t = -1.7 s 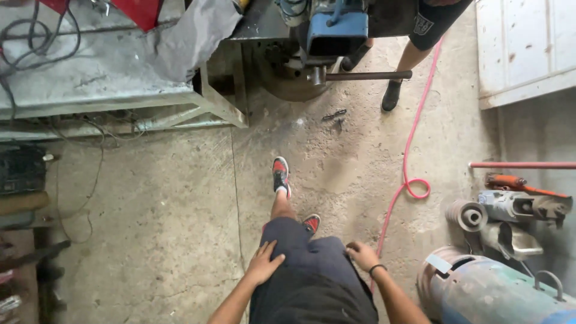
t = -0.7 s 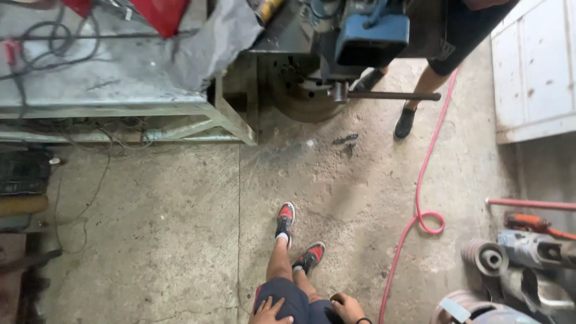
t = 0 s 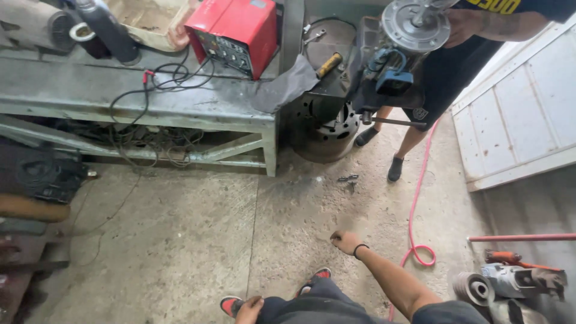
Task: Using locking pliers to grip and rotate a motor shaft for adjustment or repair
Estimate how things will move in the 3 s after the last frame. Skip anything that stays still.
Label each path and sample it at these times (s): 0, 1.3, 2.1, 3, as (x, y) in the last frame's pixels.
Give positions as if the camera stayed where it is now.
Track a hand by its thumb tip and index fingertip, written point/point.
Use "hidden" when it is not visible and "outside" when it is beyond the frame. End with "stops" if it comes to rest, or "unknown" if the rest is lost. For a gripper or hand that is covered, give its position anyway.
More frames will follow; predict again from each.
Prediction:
left hand: (265, 297)/(263, 294) outside outside unknown
right hand: (333, 242)/(330, 241) outside outside outside

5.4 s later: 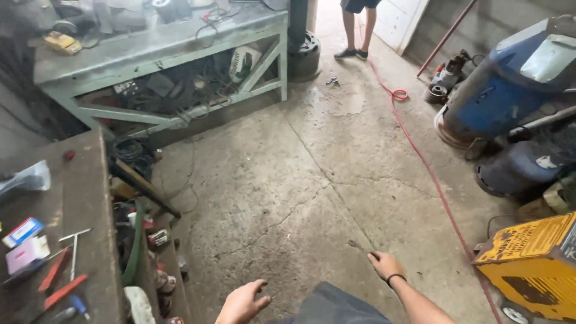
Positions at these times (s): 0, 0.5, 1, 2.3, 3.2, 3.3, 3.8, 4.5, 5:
open-end steel wrench: (363, 250) (374, 163) (395, 133) outside outside outside stops
left hand: (268, 293)/(266, 280) (278, 187)/(276, 191) (329, 64)/(328, 68) outside outside outside outside outside outside
right hand: (367, 252)/(370, 252) (377, 166)/(378, 171) (396, 131)/(398, 137) outside outside outside outside outside outside

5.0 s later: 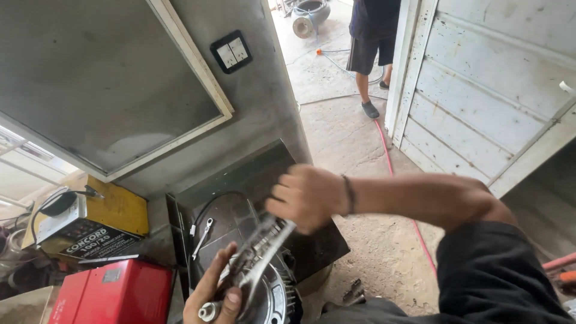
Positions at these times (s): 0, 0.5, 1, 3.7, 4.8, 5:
steel locking pliers: (259, 252) (237, 239) (228, 227) (285, 233) (220, 239) (232, 248)
steel motor shaft: (210, 311) (212, 307) hidden (196, 284) hidden hidden
left hand: (239, 291)/(234, 253) (234, 287)/(229, 249) (233, 283)/(235, 252) (249, 303)/(213, 269) (256, 314)/(188, 271) (240, 316)/(190, 269)
right hand: (271, 221)/(280, 214) (242, 194)/(245, 196) (223, 203)/(230, 195) (329, 228)/(310, 201) (210, 192)/(215, 188) (223, 204)/(237, 194)

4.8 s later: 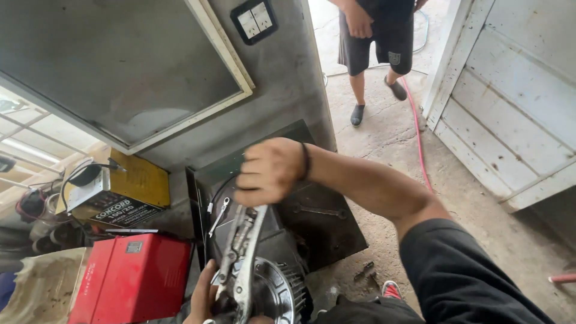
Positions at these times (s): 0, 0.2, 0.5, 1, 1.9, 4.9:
steel locking pliers: (243, 248) (256, 259) (274, 264) (275, 256) (247, 245) hidden
left hand: (276, 318)/(210, 265) (260, 315)/(212, 262) (266, 317)/(236, 263) (239, 307)/(243, 276) (273, 315)/(236, 283) unknown
right hand: (233, 198)/(239, 192) (247, 210)/(262, 200) (286, 214)/(289, 206) (283, 197)/(291, 198) (230, 189)/(243, 182) (343, 280)/(339, 280)

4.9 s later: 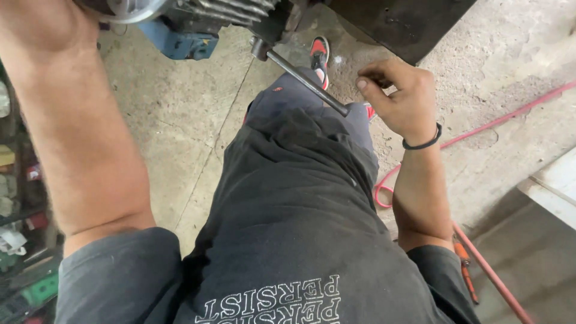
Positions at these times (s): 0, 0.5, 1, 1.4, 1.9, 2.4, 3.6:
right hand: (364, 80)/(361, 75) (338, 85)/(342, 76) (352, 71)/(351, 66) outside outside unknown

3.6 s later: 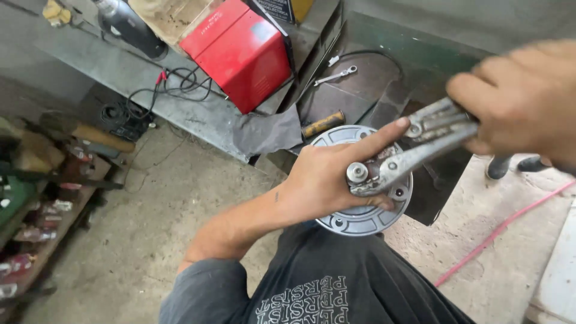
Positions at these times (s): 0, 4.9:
steel locking pliers: (419, 144) (471, 56)
right hand: (453, 116)/(475, 98) (442, 79)/(503, 40)

